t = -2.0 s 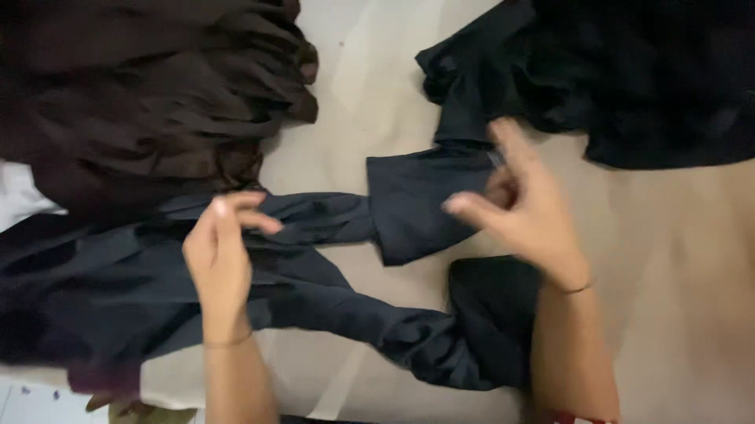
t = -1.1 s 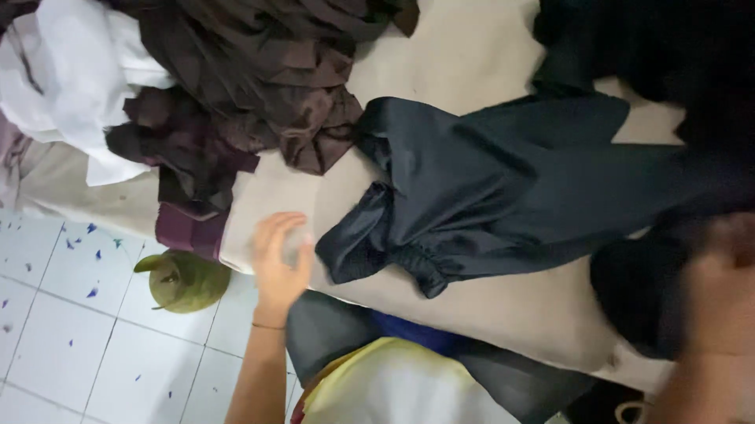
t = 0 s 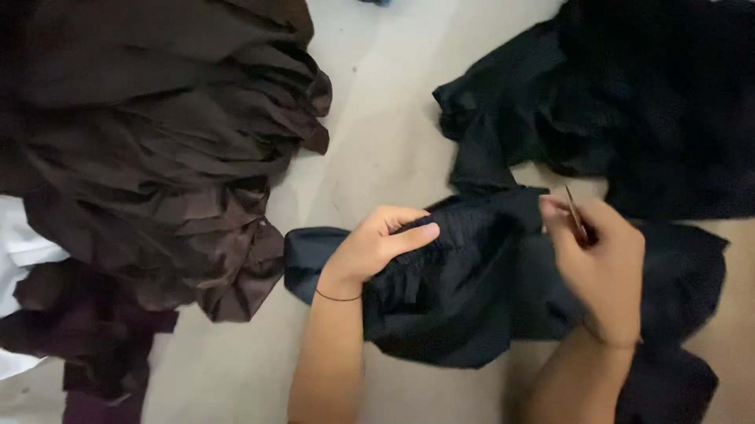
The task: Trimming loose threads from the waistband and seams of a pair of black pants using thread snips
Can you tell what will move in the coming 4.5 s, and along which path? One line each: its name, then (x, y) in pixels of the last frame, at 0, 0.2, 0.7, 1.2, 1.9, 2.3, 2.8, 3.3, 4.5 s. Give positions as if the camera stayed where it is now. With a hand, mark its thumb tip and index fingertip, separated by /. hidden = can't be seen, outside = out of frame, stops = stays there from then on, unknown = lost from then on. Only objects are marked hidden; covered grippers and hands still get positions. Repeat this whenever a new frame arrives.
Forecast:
black pants: (484, 283) (482, 240) (481, 247) (456, 256) (480, 255) (502, 245) (505, 253) (500, 252) (500, 262)
red-handled thread snips: (578, 219) (554, 225) (515, 218) (477, 245) (525, 223) (553, 202) (540, 198) (526, 219) (539, 221)
left hand: (436, 221)/(426, 240) (452, 211)/(461, 221) (426, 211)/(441, 197) (393, 186)/(402, 144) (449, 188)/(428, 128) (461, 197)/(475, 188) (482, 209)/(483, 206) (465, 190)/(471, 201) (450, 187)/(452, 183)
right hand: (547, 201)/(552, 216) (515, 209)/(519, 171) (482, 205)/(496, 214) (482, 236)/(458, 215) (469, 212)/(495, 170) (508, 186)/(509, 195) (505, 185)/(498, 185) (516, 222)/(501, 203) (480, 236)/(513, 188)

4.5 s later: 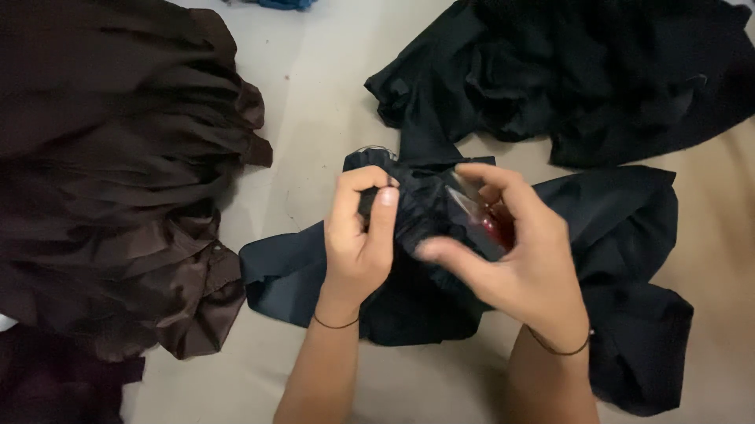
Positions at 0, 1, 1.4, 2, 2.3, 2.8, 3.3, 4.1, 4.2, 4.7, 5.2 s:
black pants: (431, 277) (463, 251) (473, 253) (425, 259) (434, 262) (432, 267) (436, 275) (442, 278) (443, 277) (421, 287) (438, 268)
red-handled thread snips: (486, 217) (541, 177) (581, 164) (493, 255) (497, 224) (470, 227) (478, 228) (475, 236) (473, 238) (421, 230) (482, 200)
left hand: (386, 194)/(390, 187) (450, 285)/(334, 148) (397, 234)/(422, 182) (351, 193)/(360, 181) (385, 203)/(367, 183) (385, 214)/(419, 218) (436, 224)/(432, 216) (423, 219)/(429, 220) (423, 220)/(428, 221) (360, 182)/(363, 187) (360, 205)/(329, 144)
right hand: (427, 242)/(455, 184) (512, 173)/(521, 207) (541, 174)/(549, 189) (473, 268)/(474, 259) (448, 229)/(450, 215) (451, 216)/(438, 220) (445, 214)/(453, 232) (446, 244)/(459, 232) (443, 246)/(457, 235) (402, 256)/(421, 211) (444, 204)/(439, 199)

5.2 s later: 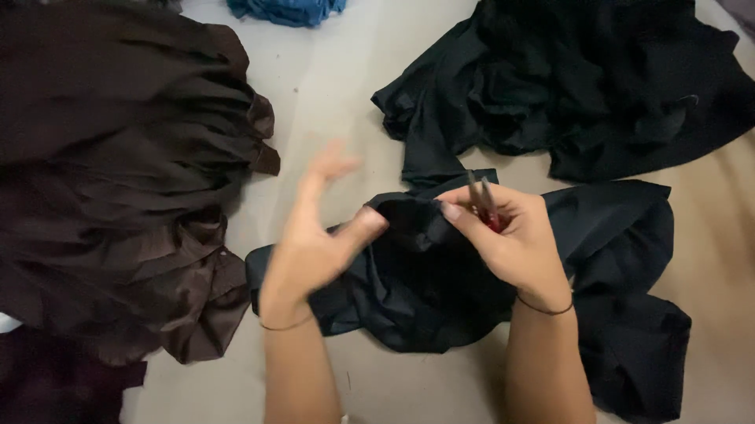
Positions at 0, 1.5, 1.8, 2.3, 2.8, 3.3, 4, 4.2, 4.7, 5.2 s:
black pants: (442, 271) (457, 285) (451, 271) (441, 278) (440, 267) (445, 267) (430, 279) (436, 272) (426, 260) (434, 269)
red-handled thread snips: (485, 205) (479, 202) (473, 218) (464, 245) (453, 205) (490, 194) (477, 230) (491, 218) (459, 186) (469, 207)
left hand: (367, 208)/(338, 149) (448, 243)/(449, 244) (426, 220)/(437, 219) (421, 214)/(434, 215) (284, 161)/(232, 137) (396, 206)/(406, 205) (398, 198)/(390, 213) (399, 194)/(387, 212) (387, 177)/(378, 193) (394, 187)/(385, 203)
right hand: (448, 209)/(443, 204) (440, 205)/(445, 217) (484, 196)/(455, 165) (441, 248)/(452, 248) (425, 217)/(435, 230) (447, 201)/(452, 216) (422, 219)/(431, 203) (432, 205)/(432, 203) (475, 187)/(460, 167) (444, 202)/(455, 194)

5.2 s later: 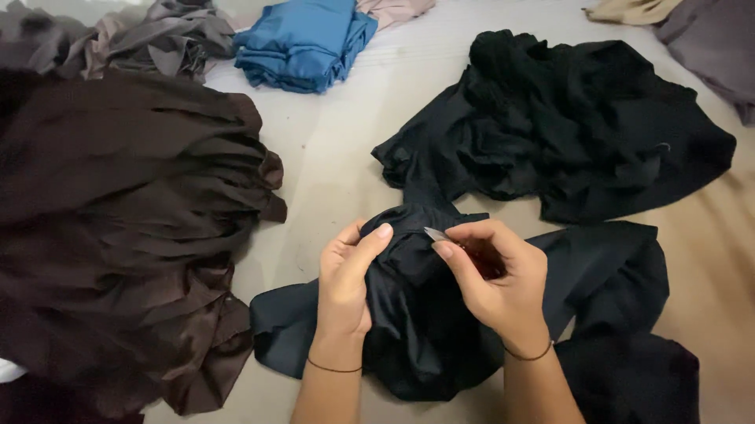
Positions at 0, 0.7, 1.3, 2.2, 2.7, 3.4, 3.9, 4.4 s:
black pants: (431, 306) (457, 304) (426, 322) (444, 282) (440, 272) (421, 301) (409, 314) (410, 314)
red-handled thread snips: (460, 246) (648, 235) (451, 261) (654, 214) (617, 203) (471, 222) (437, 281) (441, 288)
left hand: (391, 229)/(383, 245) (330, 271)/(348, 243) (356, 278)/(370, 247) (292, 257)/(304, 257) (313, 253)/(297, 226) (371, 266)/(376, 271) (370, 271)/(357, 271) (374, 274)/(356, 268)
right hand: (437, 242)/(446, 234) (564, 206)/(580, 228) (406, 272)/(407, 264) (592, 200)/(603, 230) (558, 205)/(560, 211) (443, 226)/(448, 195) (422, 289)/(423, 261) (425, 295)/(434, 278)

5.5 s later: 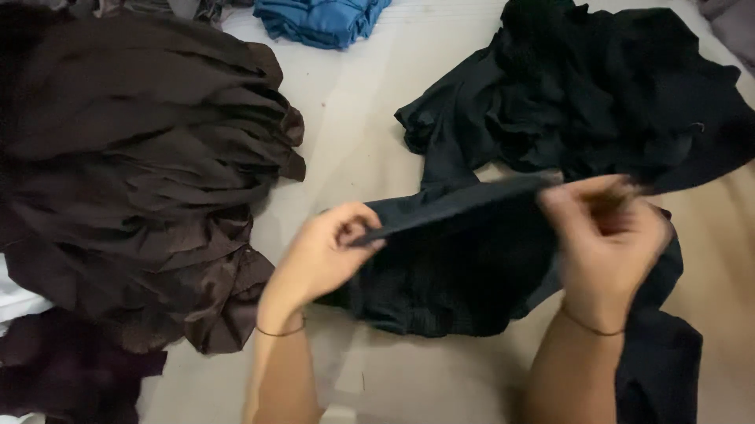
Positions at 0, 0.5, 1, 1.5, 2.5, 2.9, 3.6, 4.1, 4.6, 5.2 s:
black pants: (466, 259) (472, 250) (476, 245) (471, 262) (452, 265) (445, 266) (448, 275) (489, 252) (457, 260) (444, 271)
red-handled thread snips: (619, 200) (667, 194) (651, 184) (550, 209) (473, 244) (461, 230) (505, 237) (650, 189) (531, 219) (484, 241)
left hand: (383, 245)/(377, 233) (345, 229)/(346, 236) (350, 213)/(376, 208) (418, 274)/(418, 228) (390, 226)/(398, 235) (396, 231)/(398, 235) (419, 240)/(426, 235) (405, 231)/(394, 239) (394, 209)/(395, 213) (413, 221)/(419, 193)
right hand: (541, 195)/(556, 203) (604, 181)/(612, 200) (588, 179)/(598, 199) (503, 202)/(516, 217) (477, 241)/(480, 235) (476, 226)/(470, 227) (458, 239)/(459, 226) (598, 178)/(600, 191) (488, 211)/(495, 184) (437, 237)/(441, 244)

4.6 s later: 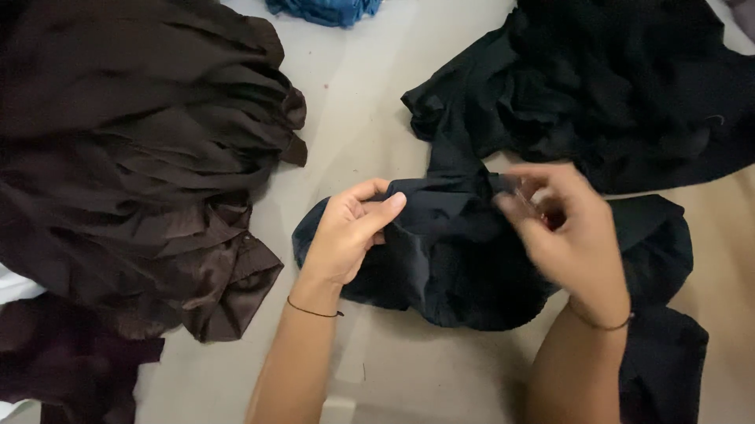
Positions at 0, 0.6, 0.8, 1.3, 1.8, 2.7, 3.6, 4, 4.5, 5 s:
black pants: (466, 253) (453, 266) (461, 272) (462, 268) (464, 276) (463, 262) (494, 244) (475, 246) (438, 268) (427, 277)
red-handled thread snips: (545, 213) (497, 235) (505, 221) (509, 229) (488, 244) (506, 229) (597, 206) (723, 316) (617, 225) (491, 275)
left hand: (400, 199)/(402, 203) (421, 212)/(428, 182) (438, 233)/(455, 226) (439, 224)/(447, 222) (434, 218)/(441, 210) (411, 205)/(422, 202) (458, 268)/(442, 246) (328, 227)/(339, 209) (357, 216)/(373, 234) (396, 240)/(373, 244)
right hand: (500, 203)/(509, 175) (446, 230)/(451, 237) (456, 219)/(462, 234) (472, 219)/(465, 204) (461, 248)/(468, 233) (479, 233)/(482, 205) (542, 193)/(561, 210) (648, 241)/(670, 271) (558, 233)/(593, 158) (433, 284)/(438, 247)

